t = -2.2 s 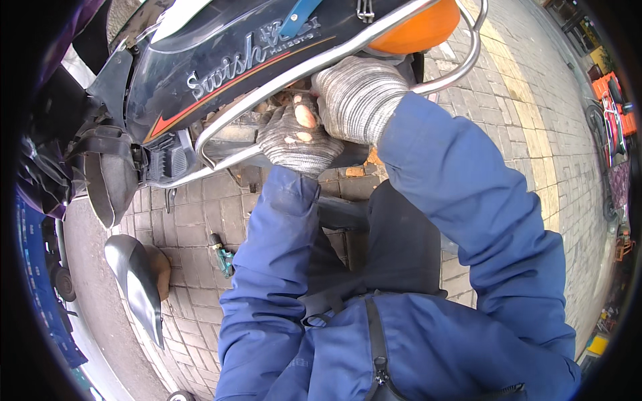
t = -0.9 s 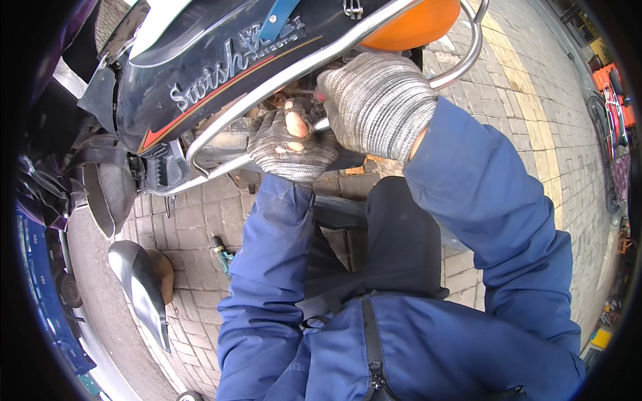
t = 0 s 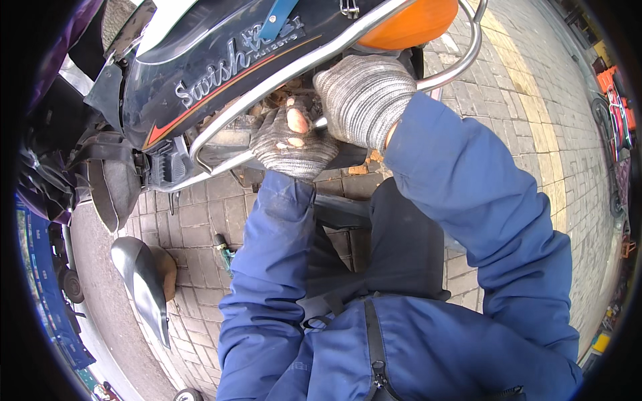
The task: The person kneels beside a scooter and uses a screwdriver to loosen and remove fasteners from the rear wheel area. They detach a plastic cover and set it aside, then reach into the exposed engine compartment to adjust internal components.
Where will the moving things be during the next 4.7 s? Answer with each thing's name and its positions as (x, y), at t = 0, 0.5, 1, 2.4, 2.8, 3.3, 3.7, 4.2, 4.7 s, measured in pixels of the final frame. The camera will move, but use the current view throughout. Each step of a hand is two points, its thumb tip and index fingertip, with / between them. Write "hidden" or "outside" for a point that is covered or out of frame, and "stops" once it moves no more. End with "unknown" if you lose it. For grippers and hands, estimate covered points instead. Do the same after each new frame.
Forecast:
long red-handled screwdriver: (313, 90) (272, 93) (332, 72) (288, 80) (378, 78) (453, 148) (423, 109) (398, 120) (420, 136)
left hand: (337, 132)/(314, 92) (339, 127)/(313, 92) (329, 123)/(311, 100) (332, 131)/(317, 101) (330, 124)/(309, 102) (322, 122)/(306, 107) stops
right hand: (338, 114)/(336, 101) (329, 113)/(329, 98) (343, 98)/(341, 89) (342, 93)/(340, 86) (434, 99)/(424, 89) (488, 170)/(480, 170) (436, 132)/(436, 129) (393, 135)/(392, 133) (440, 160)/(436, 157)

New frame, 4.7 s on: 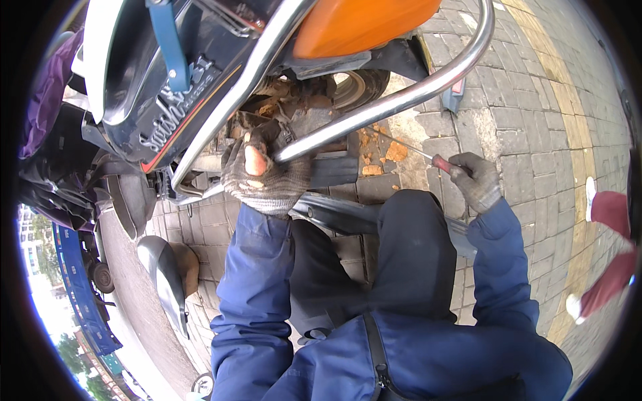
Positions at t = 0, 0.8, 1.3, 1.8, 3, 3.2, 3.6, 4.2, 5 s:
long red-handled screwdriver: (419, 152) (334, 108) (399, 184) (374, 180) (374, 180) (374, 180) (374, 180) (374, 180) (415, 180)
left hand: (297, 143)/(277, 128) (289, 149)/(270, 132) (292, 150)/(267, 132) (294, 149)/(267, 132) (295, 157)/(272, 139) (294, 153)/(275, 136) (295, 145)/(271, 123) (282, 140)/(265, 130) (287, 142)/(258, 129)
right hand: (454, 169)/(451, 164) (399, 134)/(393, 125) (433, 193)/(437, 192) (307, 108)/(297, 99) (288, 102)/(284, 86) (288, 95)/(286, 78) (318, 78)/(309, 68) (431, 206)/(432, 200) (442, 189)/(441, 180)

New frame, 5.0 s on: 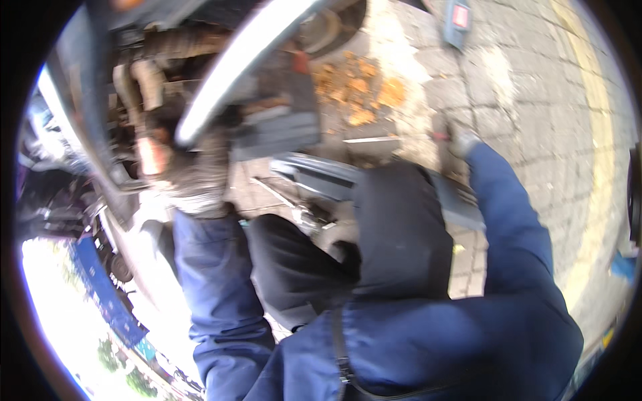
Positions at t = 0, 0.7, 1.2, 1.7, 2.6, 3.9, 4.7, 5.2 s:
long red-handled screwdriver: (403, 138) (301, 46) (296, 59) (292, 67) (291, 58) (318, 84) (290, 60) (293, 49)
left hand: (211, 109)/(177, 102) (216, 123)/(180, 109) (212, 129)/(178, 115) (192, 139)/(183, 115) (182, 137)/(189, 107) (202, 130)/(181, 110) (220, 123)/(184, 104) (221, 122)/(187, 105)
right hand: (449, 138)/(448, 128) (381, 79)/(371, 67) (337, 89)/(333, 83) (322, 78)/(309, 65) (320, 74)/(300, 60) (320, 101)/(338, 104) (332, 70)/(323, 72) (347, 56)/(335, 56)

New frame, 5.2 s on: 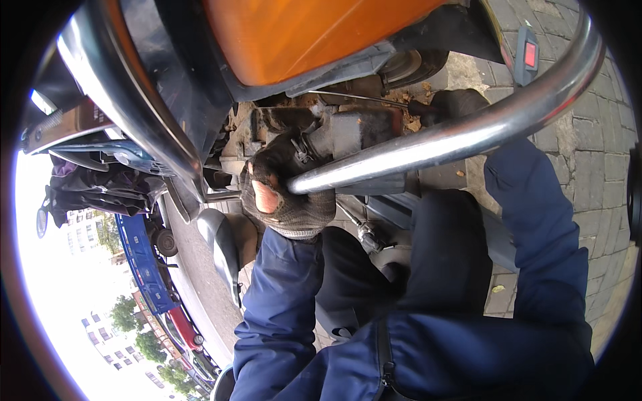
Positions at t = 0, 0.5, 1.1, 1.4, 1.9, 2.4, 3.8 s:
long red-handled screwdriver: (386, 101) (408, 92) (528, 165) (530, 135) (511, 140) (492, 145) (493, 123)
left hand: (319, 165)/(284, 141) (294, 163)/(278, 141) (317, 167)/(275, 144) (321, 165)/(283, 140) (325, 165)/(290, 142) (324, 164)/(283, 139) (320, 156)/(288, 137)
right hand: (429, 101)/(418, 98) (435, 105)/(438, 96) (530, 175)/(530, 175) (545, 161)/(547, 161) (437, 132)/(454, 137) (503, 166)/(506, 175) (510, 146)/(518, 156)

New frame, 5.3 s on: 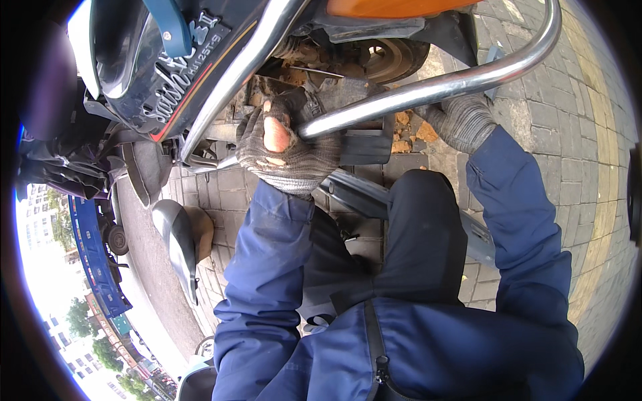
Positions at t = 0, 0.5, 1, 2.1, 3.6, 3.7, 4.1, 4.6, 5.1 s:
long red-handled screwdriver: (356, 80) (371, 84) (411, 128) hidden (435, 172) (435, 172) (435, 172) (428, 172) (391, 126)
left hand: (324, 115)/(299, 98) (324, 113)/(300, 96) (324, 112)/(302, 94) (322, 123)/(293, 99) (294, 125)/(265, 103) (291, 125)/(261, 104) (255, 120)/(235, 102) (249, 123)/(221, 95) (241, 124)/(210, 102)
right hand: (418, 107)/(431, 103) (433, 109)/(439, 107) (418, 138)/(422, 131) (317, 69)/(318, 60) (445, 198)/(448, 190) (446, 201)/(448, 194) (437, 208)/(439, 202) (456, 168)/(455, 165) (425, 162)/(422, 153)

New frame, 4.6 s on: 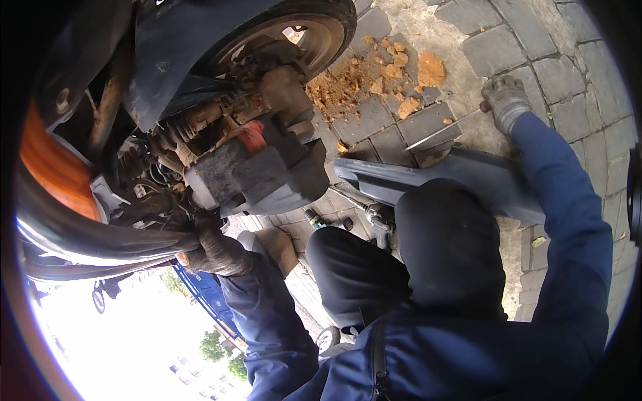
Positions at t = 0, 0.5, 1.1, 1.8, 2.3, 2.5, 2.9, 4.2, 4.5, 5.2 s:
long red-handled screwdriver: (459, 121) (356, 108) (363, 104) (355, 98) (371, 110) (387, 126) (377, 144) (318, 124) (331, 87) (339, 74)
left hand: (195, 217)/(169, 208) (195, 217)/(171, 212) (195, 216)/(172, 213) (195, 216)/(174, 212) (195, 219)/(171, 217) (187, 220)/(178, 223) (184, 226)/(179, 228) (183, 231)/(187, 217) (183, 243)/(191, 225) (171, 269)/(184, 245)
right hand: (493, 101)/(491, 97) (422, 131)/(415, 120) (418, 130)/(418, 120) (404, 121)/(402, 111) (418, 131)/(413, 122) (443, 138)/(437, 127) (430, 167)/(429, 159) (381, 129)/(380, 121) (381, 80)/(357, 68) (409, 56)/(393, 40)

